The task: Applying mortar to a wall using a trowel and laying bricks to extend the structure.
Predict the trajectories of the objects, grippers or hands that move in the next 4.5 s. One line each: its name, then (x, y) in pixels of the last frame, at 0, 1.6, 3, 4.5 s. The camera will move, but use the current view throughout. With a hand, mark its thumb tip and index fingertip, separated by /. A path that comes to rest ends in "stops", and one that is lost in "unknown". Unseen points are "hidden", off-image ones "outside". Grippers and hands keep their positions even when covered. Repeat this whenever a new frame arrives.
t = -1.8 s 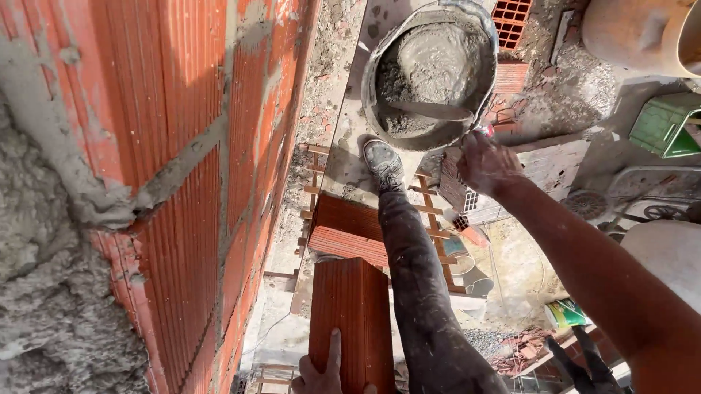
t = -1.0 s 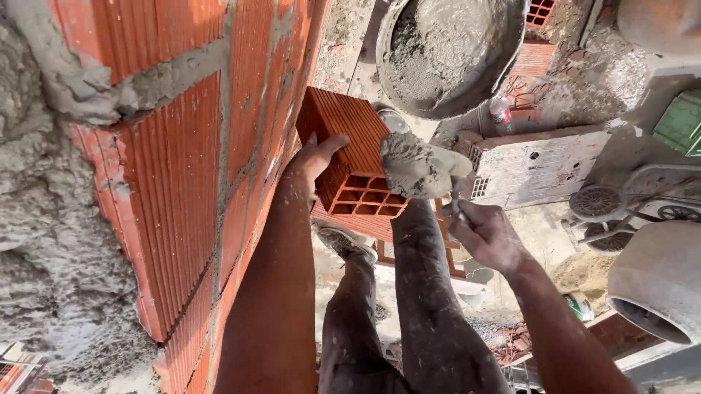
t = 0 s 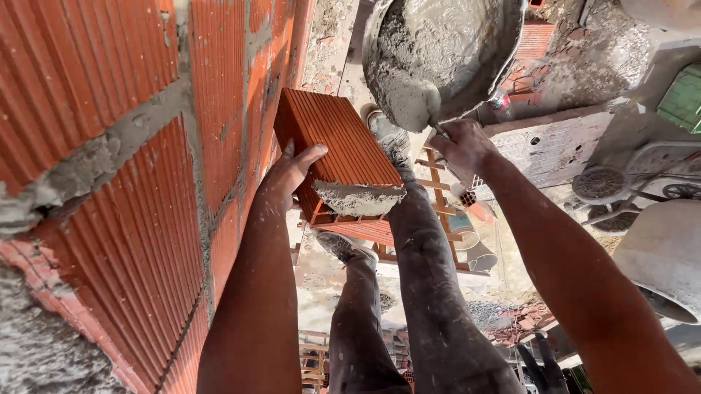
steel trowel with wooden handle: (416, 106) hidden hidden (209, 334)
hollow red clay brick: (340, 153) outside outside outside

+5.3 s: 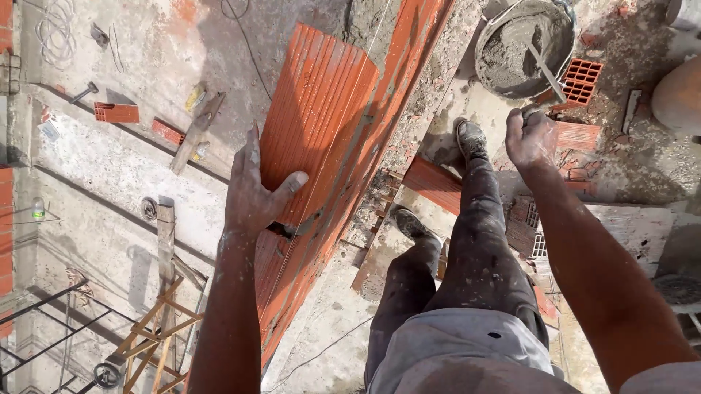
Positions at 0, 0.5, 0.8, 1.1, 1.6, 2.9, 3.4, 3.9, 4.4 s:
steel trowel with wooden handle: (548, 74) (441, 90) (366, 99) (376, 148) (367, 172) (262, 26) (266, 184) (228, 205) (208, 222)
hollow red clay brick: (315, 126) (314, 119) (313, 119) (321, 113) (310, 119) stops
left hand: (308, 182)/(252, 130) (306, 184)/(270, 145) (290, 190)/(264, 135) (287, 187)/(257, 137) (261, 242)/(246, 215) unknown
right hand: (513, 119)/(512, 137) (353, 124)/(340, 120) (301, 149)/(295, 146) (380, 213)/(383, 229) (390, 223)/(404, 244) (247, 6)/outside (259, 159)/(267, 143) (226, 186)/(250, 173) (258, 232)/(247, 237)

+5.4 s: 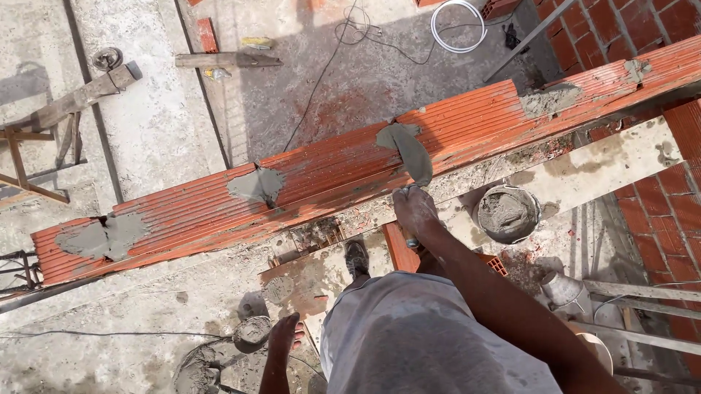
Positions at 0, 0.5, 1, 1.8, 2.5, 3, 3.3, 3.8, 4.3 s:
steel trowel with wooden handle: (414, 161) (410, 156) (428, 148) (456, 187) (426, 184) (430, 184) (439, 199) (447, 146) (519, 143)
left hand: (297, 314)/(301, 317) (298, 307)/(301, 309) (299, 314)/(304, 318) (302, 323)/(297, 321) (309, 320)/(309, 328) (321, 311)/(320, 315) (326, 289)/(328, 293) (317, 298)/(320, 302) (322, 291)/(321, 295)
right hand: (398, 187)/(405, 205) (424, 170)/(428, 193) (439, 164)/(441, 182) (464, 213)/(463, 233) (447, 185)/(452, 183) (454, 190)/(456, 209) (467, 214)/(475, 226) (465, 162)/(478, 184) (538, 162)/(546, 169)

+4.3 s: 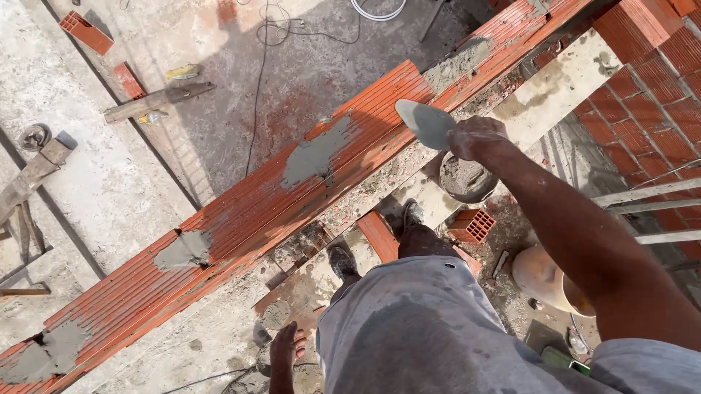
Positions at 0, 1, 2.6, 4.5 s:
steel trowel with wooden handle: (429, 125) (476, 204) (481, 144) (444, 188)
hollow red clay brick: (379, 236) (379, 236) (404, 214) hidden
left hand: (294, 323)/(297, 325) (390, 240)/(369, 247) (419, 210)/(396, 187) unknown
right hand: (451, 140)/(463, 143) (473, 216)/(476, 231) (498, 158)/(509, 166) (452, 200)/(454, 205)

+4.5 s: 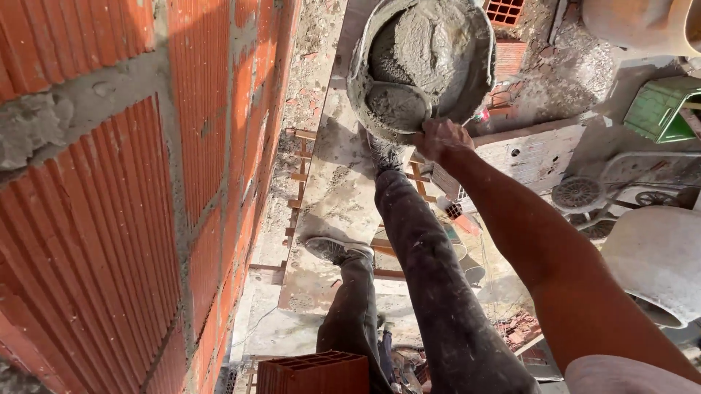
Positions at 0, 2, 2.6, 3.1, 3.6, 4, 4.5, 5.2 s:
steel trowel with wooden handle: (398, 109) (308, 185) (463, 24) (455, 87) (413, 109) (439, 95) (377, 119) (441, 96)
hollow red clay brick: hidden hidden hidden (318, 285) (317, 176) (318, 165) (314, 147) (312, 146)
right hand: (423, 136)/(432, 135) (347, 254)/(358, 258) (459, 71)/(465, 44) (458, 128)/(462, 134) (424, 135)/(437, 135) (455, 125)/(464, 139) (395, 167)/(398, 176) (458, 140)/(461, 148)

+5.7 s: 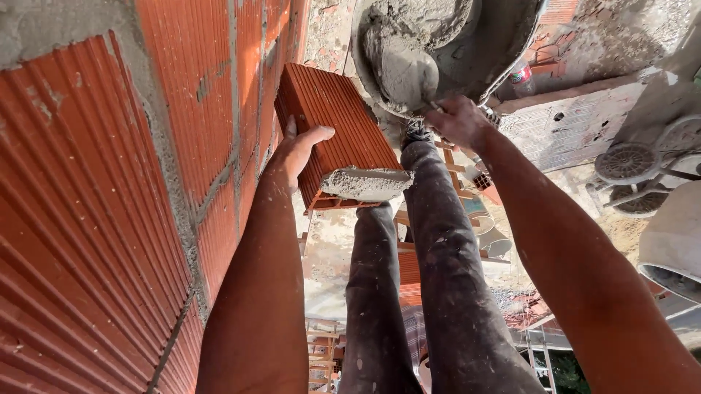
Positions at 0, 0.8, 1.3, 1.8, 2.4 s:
steel trowel with wooden handle: (407, 74) (573, 330) hidden hidden hidden
hollow red clay brick: (340, 137) (329, 259) hidden hidden hidden
left hand: (336, 132)/(293, 117) (344, 268)/(270, 193) unknown
right hand: (429, 119)/(435, 131) (562, 378)/outside unknown

